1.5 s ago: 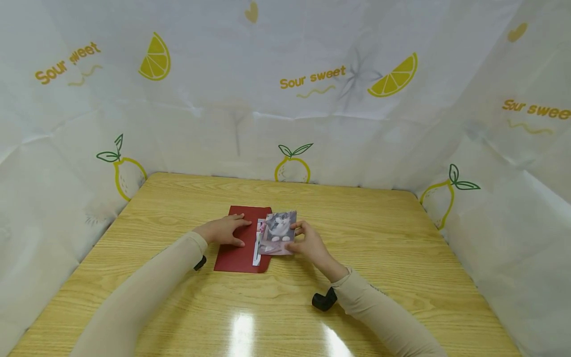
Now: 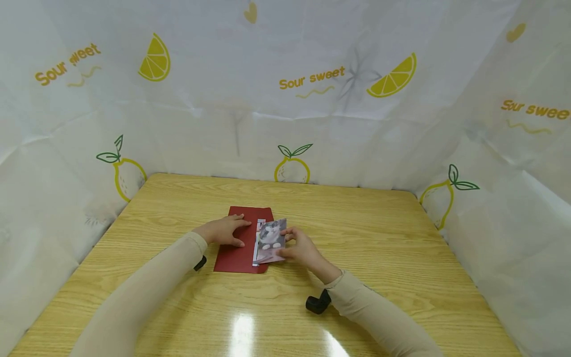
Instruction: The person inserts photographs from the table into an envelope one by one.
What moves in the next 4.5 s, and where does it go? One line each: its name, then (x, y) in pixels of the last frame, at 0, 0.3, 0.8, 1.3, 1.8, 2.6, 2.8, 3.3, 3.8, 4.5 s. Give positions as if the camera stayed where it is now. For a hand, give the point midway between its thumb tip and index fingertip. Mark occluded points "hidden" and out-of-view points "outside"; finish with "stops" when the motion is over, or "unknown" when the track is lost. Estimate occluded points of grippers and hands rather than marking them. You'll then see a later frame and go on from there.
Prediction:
right hand: (284, 245) (281, 244) (280, 241) (284, 235) (280, 234) (275, 235) (273, 236) (269, 237) stops

